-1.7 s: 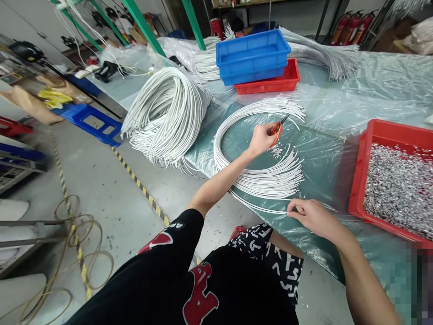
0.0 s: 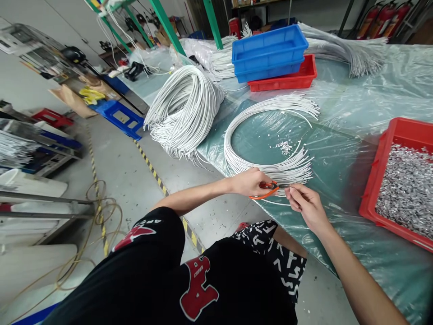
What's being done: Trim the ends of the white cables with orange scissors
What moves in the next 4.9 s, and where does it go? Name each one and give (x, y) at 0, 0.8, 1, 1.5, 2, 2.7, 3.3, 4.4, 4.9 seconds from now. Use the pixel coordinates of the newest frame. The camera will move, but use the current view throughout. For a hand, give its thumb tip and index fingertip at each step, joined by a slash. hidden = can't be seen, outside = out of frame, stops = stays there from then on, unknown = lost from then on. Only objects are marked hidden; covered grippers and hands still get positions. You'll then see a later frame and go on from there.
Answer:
orange scissors: (270, 189) (271, 190) (271, 190) (272, 194) (271, 196) (280, 188) (279, 183) (284, 179) (283, 177)
single white cable: (281, 196) (280, 196) (280, 197) (282, 195) (280, 196) (269, 197) (269, 195) stops
left hand: (278, 194)/(260, 192) (279, 196)/(260, 193) (278, 197)/(259, 194) (278, 201)/(258, 196) (278, 202)/(257, 198) (288, 196)/(280, 197) (290, 193)/(284, 194) (296, 186)/(287, 185) (295, 183)/(286, 182)
right hand: (289, 188)/(286, 193) (288, 190)/(287, 198) (287, 190)/(287, 200) (287, 195)/(289, 201) (285, 194)/(292, 200) (282, 198)/(285, 203) (287, 194)/(285, 201) (296, 195)/(293, 191) unknown

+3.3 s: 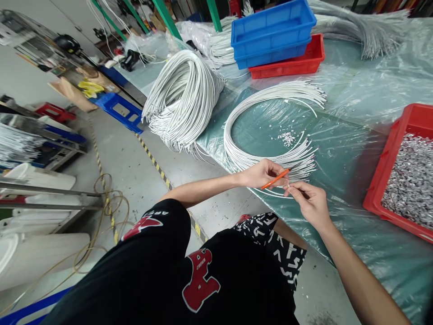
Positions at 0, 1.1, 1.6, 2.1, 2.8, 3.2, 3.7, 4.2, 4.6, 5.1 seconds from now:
left hand: (291, 186)/(285, 187) (297, 179)/(288, 178) (297, 176)/(288, 174) (298, 177)/(288, 174) (290, 171)/(282, 173) (292, 178)/(286, 178) (287, 181)/(274, 180) (294, 178)/(288, 178) (292, 179)/(288, 177) (293, 182)/(287, 178)
right hand: (288, 187)/(286, 194) (298, 188)/(295, 184) unknown

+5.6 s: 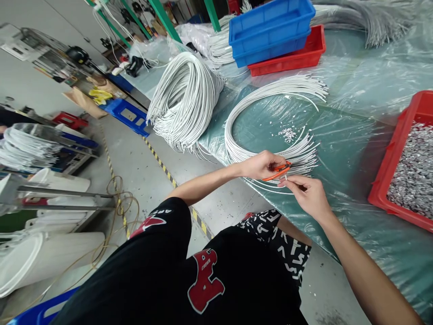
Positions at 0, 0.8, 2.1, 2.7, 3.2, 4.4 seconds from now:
orange scissors: (281, 169) (273, 169) (280, 166) (281, 168) (284, 154) (255, 145)
left hand: (286, 177)/(273, 175) (287, 175)/(277, 180) (298, 169)/(285, 175) (297, 178)/(289, 176) (303, 161)/(291, 159) (264, 148)/(253, 152)
right hand: (284, 180)/(279, 185) (284, 181)/(282, 181) (289, 178)/(287, 180) (289, 177)/(288, 179) (292, 174)/(291, 175) (295, 197)/(297, 200)

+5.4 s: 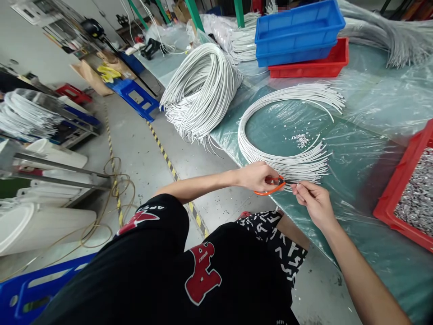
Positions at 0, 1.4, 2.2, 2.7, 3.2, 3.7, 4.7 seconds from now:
orange scissors: (276, 184) (280, 188) (278, 188) (283, 180) (290, 181) (288, 182) (290, 176)
left hand: (284, 189)/(267, 185) (287, 196)/(267, 191) (285, 196)/(265, 190) (292, 190)/(275, 187) (300, 189)/(289, 191) (298, 189)/(293, 191) (299, 181)/(286, 182)
right hand: (296, 184)/(291, 188) (294, 188)/(294, 194) (297, 188)/(294, 196) (294, 188)/(292, 195) (293, 188)/(290, 196) (294, 188)/(290, 195) (290, 192)/(289, 193)

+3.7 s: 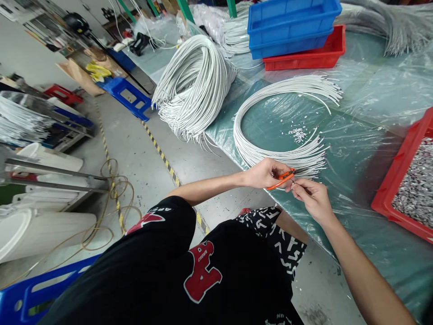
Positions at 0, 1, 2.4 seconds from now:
orange scissors: (285, 178) (286, 172) (295, 173)
left hand: (295, 185)/(290, 187) (296, 177)/(283, 178) (301, 178)/(293, 181)
right hand: (291, 184)/(288, 191) (287, 189)/(286, 189) (300, 177)/(295, 183)

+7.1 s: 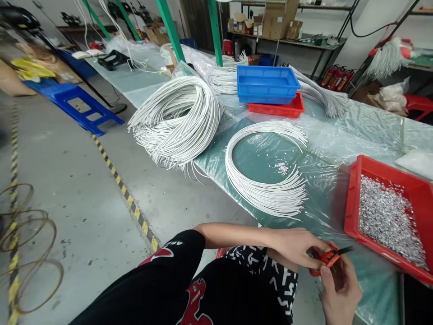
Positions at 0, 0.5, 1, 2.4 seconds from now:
orange scissors: (329, 257) hidden hidden (351, 268)
left hand: (324, 271)/(328, 268) (257, 210)/(264, 183) (251, 203)/(261, 190) (260, 193)/(262, 187)

